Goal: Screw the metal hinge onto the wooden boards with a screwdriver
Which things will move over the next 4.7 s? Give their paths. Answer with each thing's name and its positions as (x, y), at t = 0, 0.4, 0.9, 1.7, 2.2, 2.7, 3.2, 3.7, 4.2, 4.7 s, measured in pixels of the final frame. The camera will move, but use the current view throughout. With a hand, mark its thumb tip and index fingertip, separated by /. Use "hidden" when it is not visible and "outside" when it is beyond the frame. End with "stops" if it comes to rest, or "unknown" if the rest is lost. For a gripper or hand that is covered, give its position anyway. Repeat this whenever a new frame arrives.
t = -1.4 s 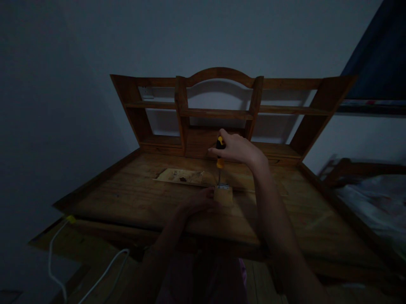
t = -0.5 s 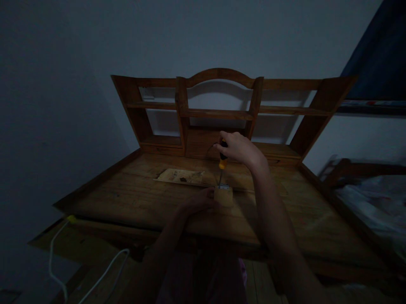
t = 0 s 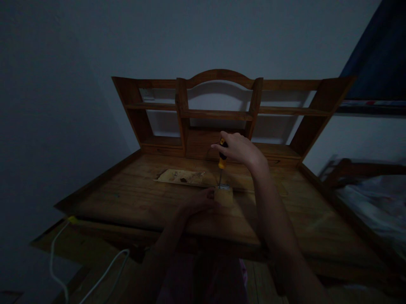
right hand: (213, 146)/(221, 143) (217, 147)/(220, 142) (217, 147)/(220, 144) (215, 147)/(220, 144) (216, 146)/(221, 143) (221, 153)/(219, 145) (219, 148)/(218, 147) stops

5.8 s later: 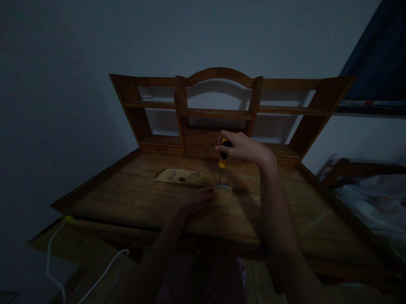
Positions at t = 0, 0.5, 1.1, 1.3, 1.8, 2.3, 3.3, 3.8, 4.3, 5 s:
yellow and black screwdriver: (223, 159) (224, 158) (226, 157) (230, 155) (234, 154) (232, 154) (235, 155) (239, 153) (254, 148) (253, 148)
left hand: (218, 197)/(218, 193) (217, 197)/(217, 192) (218, 195)/(218, 192) (213, 192)/(215, 192) (148, 190)/(145, 187) (117, 193)/(116, 190) unknown
right hand: (218, 148)/(220, 146) (219, 147)/(222, 144) (221, 146)/(224, 143) (226, 143)/(229, 141) (229, 142)/(232, 140) (227, 143)/(231, 141) (230, 143)/(233, 141) (234, 143)/(239, 141) (250, 137)/(251, 132) (250, 136)/(250, 130)

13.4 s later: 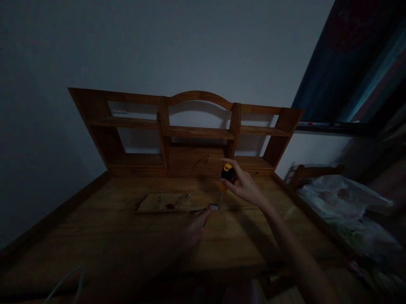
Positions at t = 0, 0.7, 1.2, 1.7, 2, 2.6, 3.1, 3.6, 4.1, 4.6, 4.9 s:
yellow and black screwdriver: (225, 182) (224, 181) (221, 183) (218, 186) (218, 188) (221, 188) (221, 189) (221, 188) (216, 184) stops
left hand: (214, 207)/(219, 208) (209, 229)/(219, 210) stops
right hand: (224, 181)/(222, 161) (225, 175)/(223, 162) (221, 176)/(217, 166) (213, 177)/(217, 170) (215, 176)/(215, 173) (217, 172)/(222, 172) (214, 173)/(219, 172) (213, 174)/(219, 172) (211, 175)/(213, 171) stops

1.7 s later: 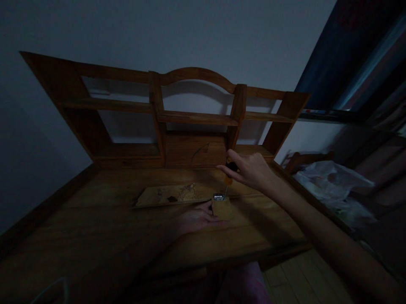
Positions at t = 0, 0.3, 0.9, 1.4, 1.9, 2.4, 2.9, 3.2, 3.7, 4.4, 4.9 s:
right hand: (224, 167)/(226, 158) (227, 165)/(225, 162) (227, 161)/(231, 161) (224, 162)/(228, 161) (223, 163)/(227, 161) (221, 164)/(221, 160) (223, 163)/(218, 157) (222, 163)/(219, 157) (225, 163)/(223, 159) (228, 164)/(224, 160) (228, 163)/(228, 160)

